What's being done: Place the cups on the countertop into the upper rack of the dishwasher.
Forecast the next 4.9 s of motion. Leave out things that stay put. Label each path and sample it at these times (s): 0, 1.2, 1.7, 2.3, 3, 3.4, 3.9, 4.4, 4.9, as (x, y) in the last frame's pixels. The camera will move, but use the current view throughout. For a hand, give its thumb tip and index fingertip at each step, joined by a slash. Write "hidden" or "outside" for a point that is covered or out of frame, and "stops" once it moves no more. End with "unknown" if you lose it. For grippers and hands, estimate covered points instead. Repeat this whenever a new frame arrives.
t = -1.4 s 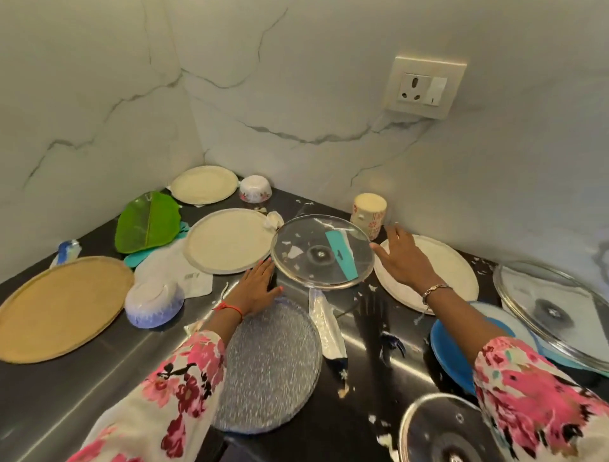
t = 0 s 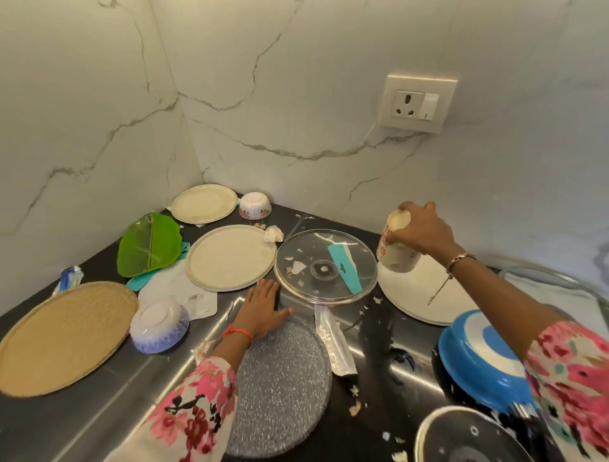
cream mug with red floral pattern: (399, 243) hidden hidden hidden outside outside hidden hidden hidden

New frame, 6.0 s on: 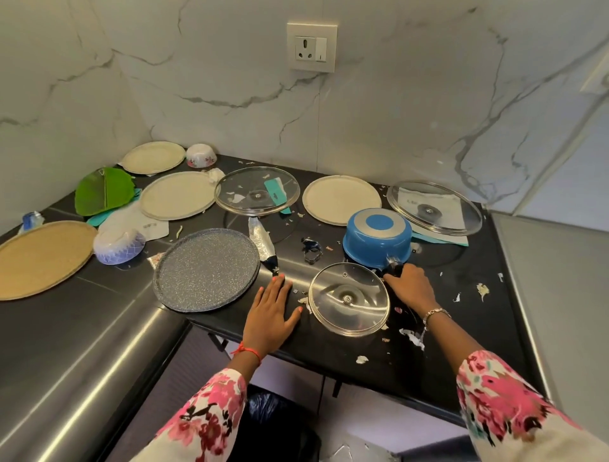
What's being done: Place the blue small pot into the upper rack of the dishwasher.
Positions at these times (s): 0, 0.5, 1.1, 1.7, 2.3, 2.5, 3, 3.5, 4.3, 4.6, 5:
small blue pot with black handle: (378, 238) (398, 258) outside outside outside outside outside outside outside outside outside
left hand: (299, 305)/(289, 276) (296, 327)/(283, 298) outside outside outside outside outside outside outside outside outside
right hand: (384, 274)/(395, 280) (413, 303)/(420, 306) outside unknown

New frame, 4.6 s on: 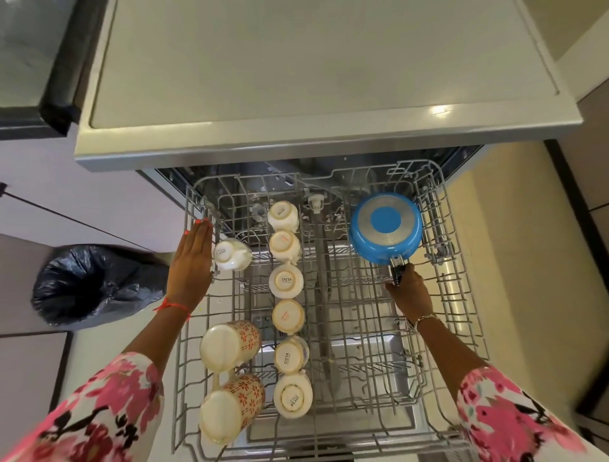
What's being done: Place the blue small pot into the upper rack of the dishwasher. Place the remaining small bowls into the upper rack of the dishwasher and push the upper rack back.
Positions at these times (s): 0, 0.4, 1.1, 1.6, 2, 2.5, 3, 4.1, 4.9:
left hand: (203, 258)/(206, 223) (203, 263)/(205, 225) (77, 381)/(28, 335) outside outside outside outside outside outside
right hand: (388, 283)/(400, 272) (385, 286)/(407, 274) (197, 329)/(212, 276) outside outside outside outside outside outside

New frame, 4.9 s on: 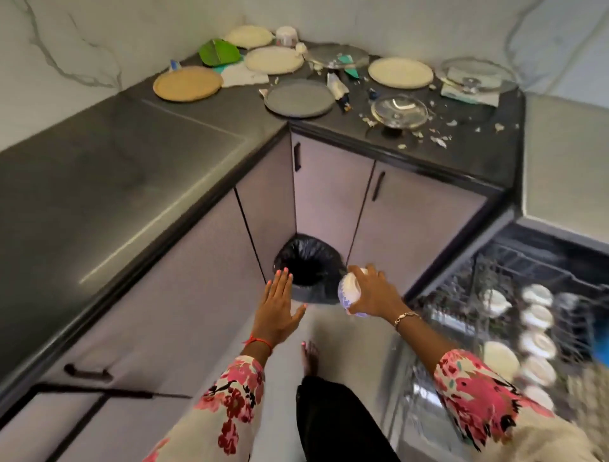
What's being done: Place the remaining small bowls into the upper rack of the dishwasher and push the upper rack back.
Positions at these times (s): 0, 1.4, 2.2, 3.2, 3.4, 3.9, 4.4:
small white bowl with blue pattern: (353, 291) outside outside hidden hidden hidden hidden
left hand: (306, 301)/(289, 270) outside/(571, 457) outside/(556, 461) (340, 228)/(328, 198) (323, 173)/(310, 146) (300, 84)/(286, 68) (266, 66)/(257, 57)
right hand: (349, 311)/(350, 269) outside outside/(574, 428) (385, 224)/(402, 199) (365, 164)/(382, 140) (342, 73)/(355, 56) (312, 37)/(321, 27)

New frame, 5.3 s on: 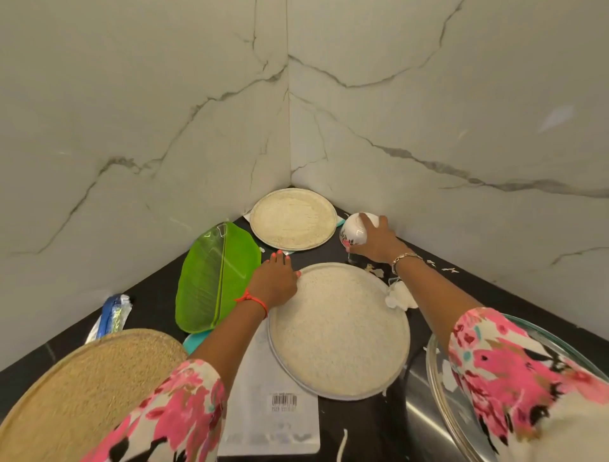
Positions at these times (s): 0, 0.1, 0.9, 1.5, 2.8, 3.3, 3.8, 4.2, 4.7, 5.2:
small white bowl with red flowers: (360, 232) (356, 229) (370, 298) outside hidden hidden hidden hidden hidden hidden
left hand: (295, 268)/(284, 249) (295, 269)/(283, 249) (307, 293)/(292, 263) outside unknown
right hand: (348, 249)/(360, 215) (342, 248)/(356, 211) (350, 320)/(371, 259) outside unknown

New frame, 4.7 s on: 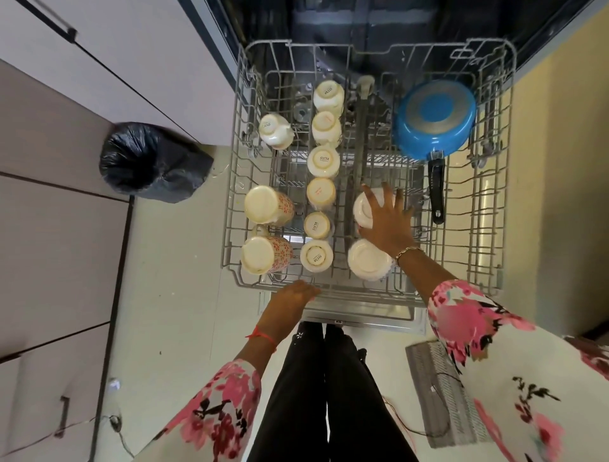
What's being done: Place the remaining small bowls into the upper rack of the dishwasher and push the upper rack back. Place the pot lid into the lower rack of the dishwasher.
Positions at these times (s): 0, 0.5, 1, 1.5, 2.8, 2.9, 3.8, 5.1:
grey wire upper dishwasher rack: (369, 171) (369, 171) (362, 174) (365, 163) (374, 39) (373, 37) (367, 39) hidden
left hand: (302, 297)/(322, 284) (325, 305)/(324, 286) (328, 299)/(337, 295) (329, 286)/(340, 279) (346, 74)/(349, 71) (346, 70)/(350, 66) (223, 141)/(203, 93) outside
right hand: (358, 228)/(366, 185) (378, 293)/(380, 284) (374, 302)/(373, 300) (380, 288)/(377, 285) (385, 71)/(387, 74) (384, 70)/(386, 72) (274, 115)/(294, 70) outside

